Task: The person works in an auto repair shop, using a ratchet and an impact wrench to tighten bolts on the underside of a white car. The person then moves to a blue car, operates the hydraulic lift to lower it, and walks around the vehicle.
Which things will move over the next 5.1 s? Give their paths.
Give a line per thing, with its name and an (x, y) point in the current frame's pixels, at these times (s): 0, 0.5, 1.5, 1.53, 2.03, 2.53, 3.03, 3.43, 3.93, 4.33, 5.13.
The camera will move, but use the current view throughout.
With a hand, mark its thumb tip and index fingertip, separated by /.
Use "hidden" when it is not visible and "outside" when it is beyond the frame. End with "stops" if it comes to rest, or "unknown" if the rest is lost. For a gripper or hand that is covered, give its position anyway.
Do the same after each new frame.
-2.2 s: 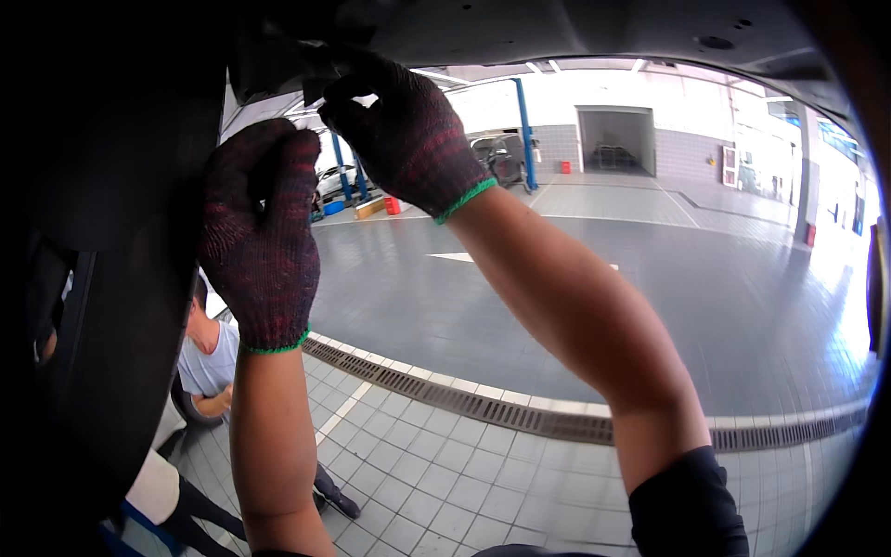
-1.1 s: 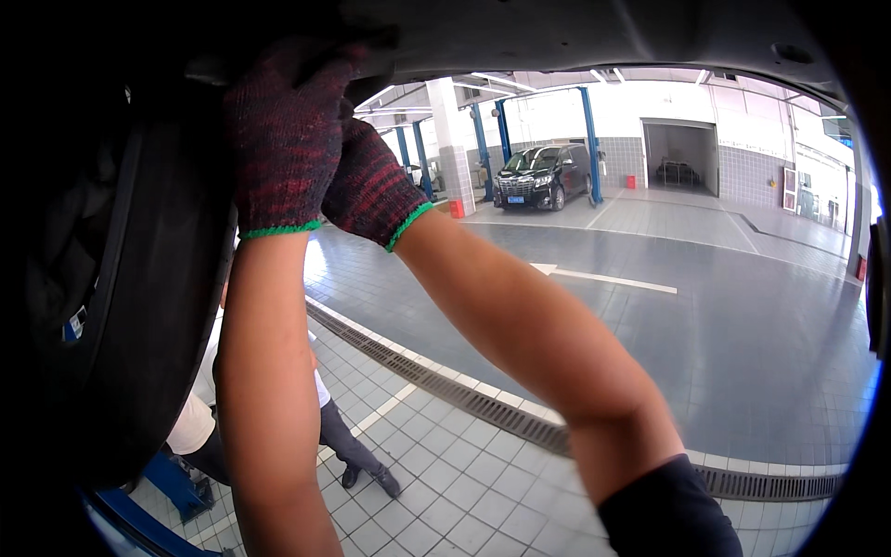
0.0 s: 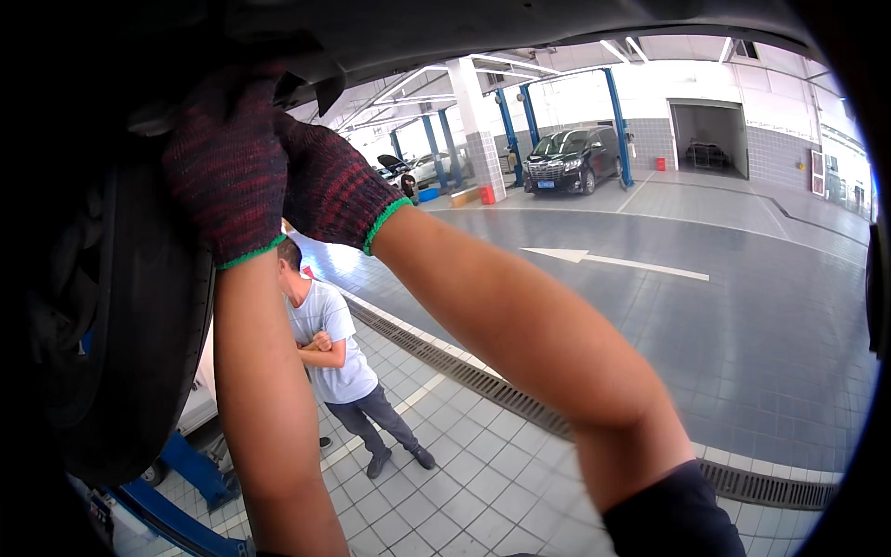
left hand: (265, 86)/(258, 69) (239, 93)/(230, 84) (236, 119)/(245, 72) (241, 117)/(246, 71) (269, 57)/(284, 58) (296, 66)/(289, 63) (317, 64)/(285, 68) (314, 72)/(276, 66) (316, 84)/(291, 70) (324, 136)/(294, 85) (272, 106)/(290, 67)
right hand: (252, 187)/(248, 131) (232, 194)/(229, 145) (258, 152)/(259, 107) (266, 141)/(269, 98) (333, 113)/(330, 70) (343, 112)/(343, 74) (337, 105)/(338, 68) (336, 107)/(336, 65) (326, 102)/(311, 52) (335, 113)/(324, 65) (348, 112)/(334, 77)

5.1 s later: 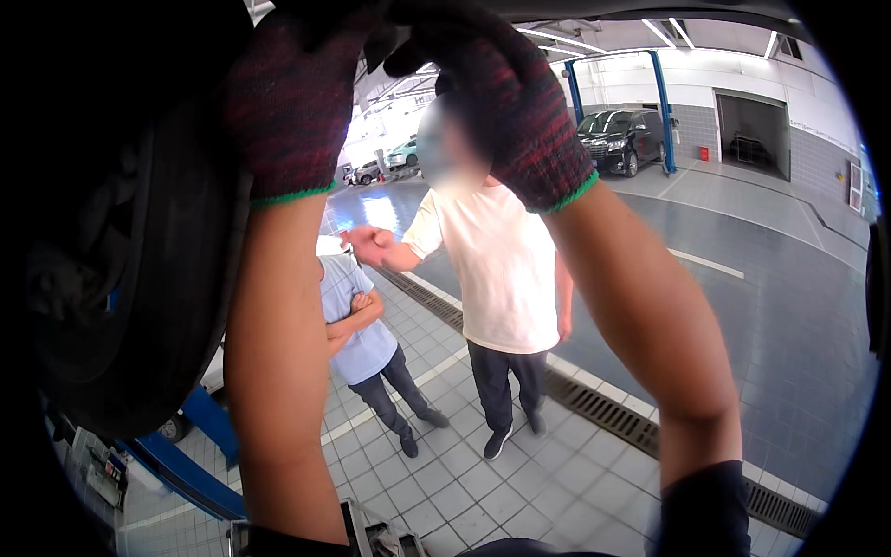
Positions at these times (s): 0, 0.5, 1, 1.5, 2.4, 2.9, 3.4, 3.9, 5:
yellow and black cordless drill: hidden hidden (307, 542) (302, 541) outside outside outside outside (405, 253)
left hand: (331, 52)/(351, 17) (411, 405)/(395, 373) outside outside outside outside outside (465, 535)/(479, 528) (225, 96)/(220, 58)
right hand: (418, 54)/(401, 25) (433, 328)/(402, 306) outside (341, 549)/(342, 527) outside outside outside outside (393, 284)/(401, 206)

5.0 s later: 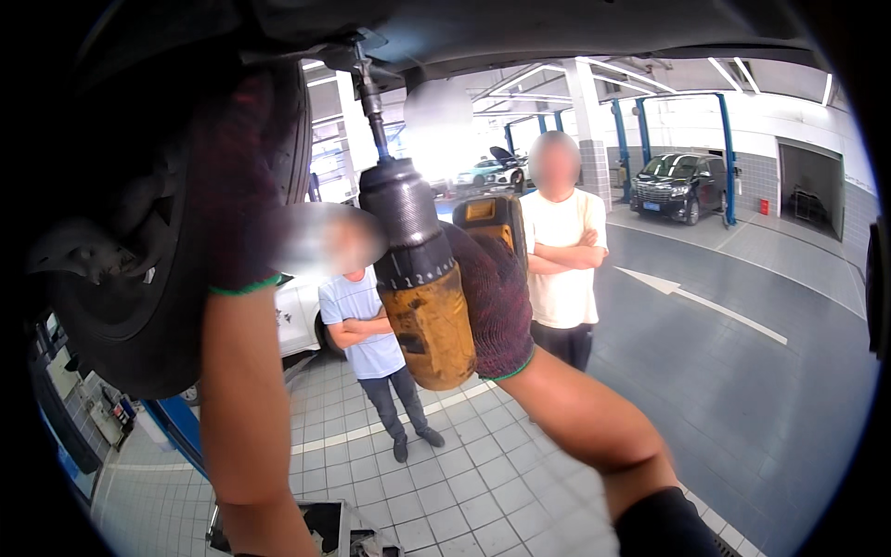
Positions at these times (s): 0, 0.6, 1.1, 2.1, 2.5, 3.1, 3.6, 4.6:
yellow and black cordless drill: (422, 278) (402, 264) (379, 274) (379, 280) (377, 283) (378, 281) (399, 265) (424, 258)
left hand: (249, 123)/(250, 84) (277, 69)/(300, 32) (279, 78)/(291, 35) (273, 55)/(285, 40) (282, 61)/(281, 44) (284, 59)/(285, 43) (262, 46)/(287, 15) (379, 92)/(357, 74)
right hand: (401, 307)/(413, 235) (381, 283)/(409, 219) (356, 305)/(378, 247) (367, 309)/(385, 248) (367, 316)/(393, 246) (372, 308)/(396, 243) (355, 308)/(377, 246) (374, 297)/(393, 249)

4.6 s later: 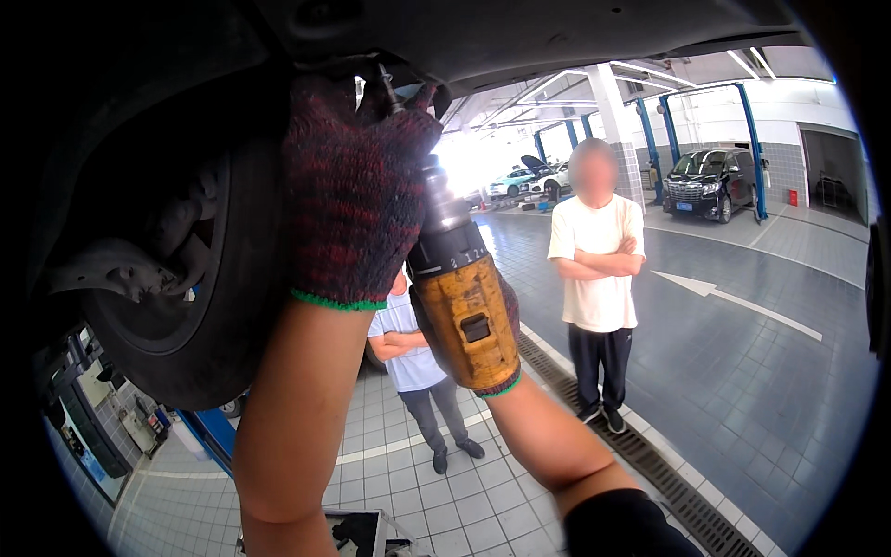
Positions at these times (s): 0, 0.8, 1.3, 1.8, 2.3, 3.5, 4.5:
yellow and black cordless drill: (459, 278) (448, 267) (437, 284) (532, 404) (518, 441) (555, 486) outside
left hand: (412, 122)/(388, 104) (405, 105)/(375, 84) (378, 152)/(380, 111) (368, 144)/(378, 101) (433, 146)/(438, 111) (320, 159)/(335, 126) outside
right hand: (413, 318)/(430, 271) (403, 306)/(424, 254) (412, 306)/(432, 239) (489, 411)/(486, 379) (492, 436)/(492, 414) (539, 493)/(546, 463) outside

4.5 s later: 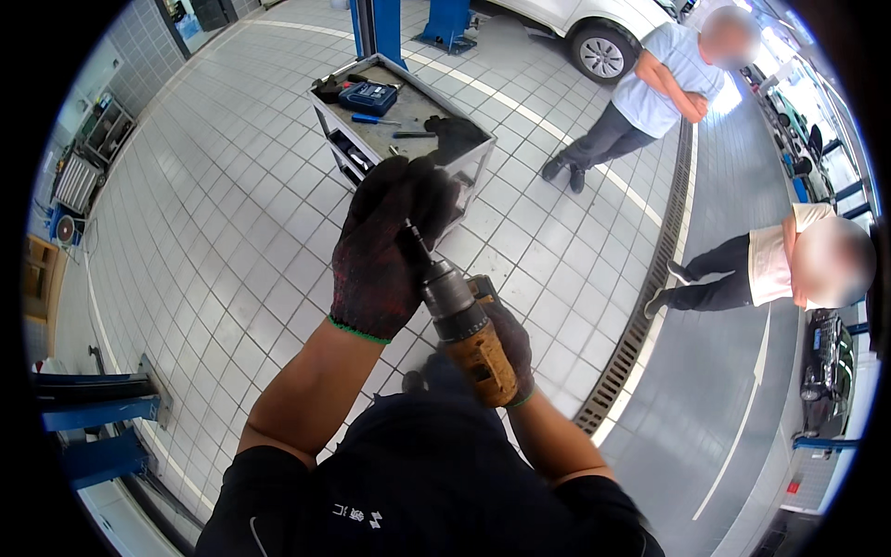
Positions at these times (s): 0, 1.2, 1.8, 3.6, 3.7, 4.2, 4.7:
yellow and black cordless drill: (466, 331) (413, 133) (217, 128) stops
grey metal tool cart: (401, 125) (401, 125) (398, 141) (250, 48) (243, 45) (225, 41) (217, 36)
left hand: (403, 196)/(408, 164) (245, 264)/(248, 266) (279, 222)/(278, 218) (265, 69)/(257, 67) (254, 67)/(245, 64) (234, 55)/(222, 57) (233, 40)/(221, 44)
right hand: (448, 352)/(460, 306) (410, 152)/(422, 133) (460, 188)/(480, 199) (335, 53)/(345, 54) (352, 50)/(360, 50) (341, 38)/(351, 41) (322, 11)/(322, 12)

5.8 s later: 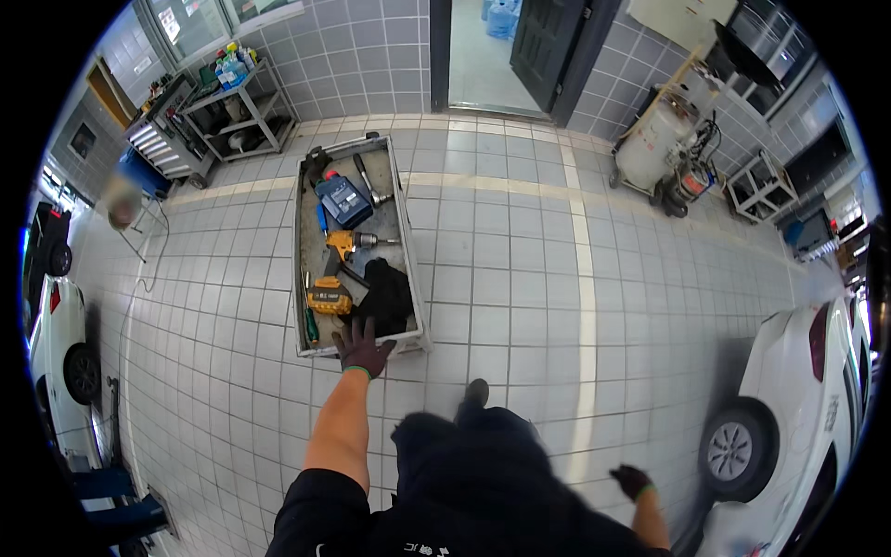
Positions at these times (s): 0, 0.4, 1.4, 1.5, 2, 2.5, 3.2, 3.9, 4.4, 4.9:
grey metal tool cart: (356, 246) (349, 177) (340, 75) (339, 69) (338, 54) (352, 129) (352, 129) hidden hidden hidden
left hand: (389, 342)/(366, 317) (358, 265)/(340, 249) (363, 115)/(349, 109) (368, 104)/(355, 99) (384, 77)/(372, 74) (345, 169)/(340, 189) (281, 184)/(284, 204) (251, 242)/(253, 245) (152, 336)/(161, 351) (184, 364)/(188, 366)
right hand: (611, 470)/(619, 465) (608, 275)/(610, 265) (548, 85)/(552, 85) (541, 101)/(543, 97) (473, 73)/(476, 73) (329, 72)/(321, 74) (298, 99)/(291, 102) (198, 183)/(198, 186) (173, 238)/(174, 245) (108, 332)/(110, 332)

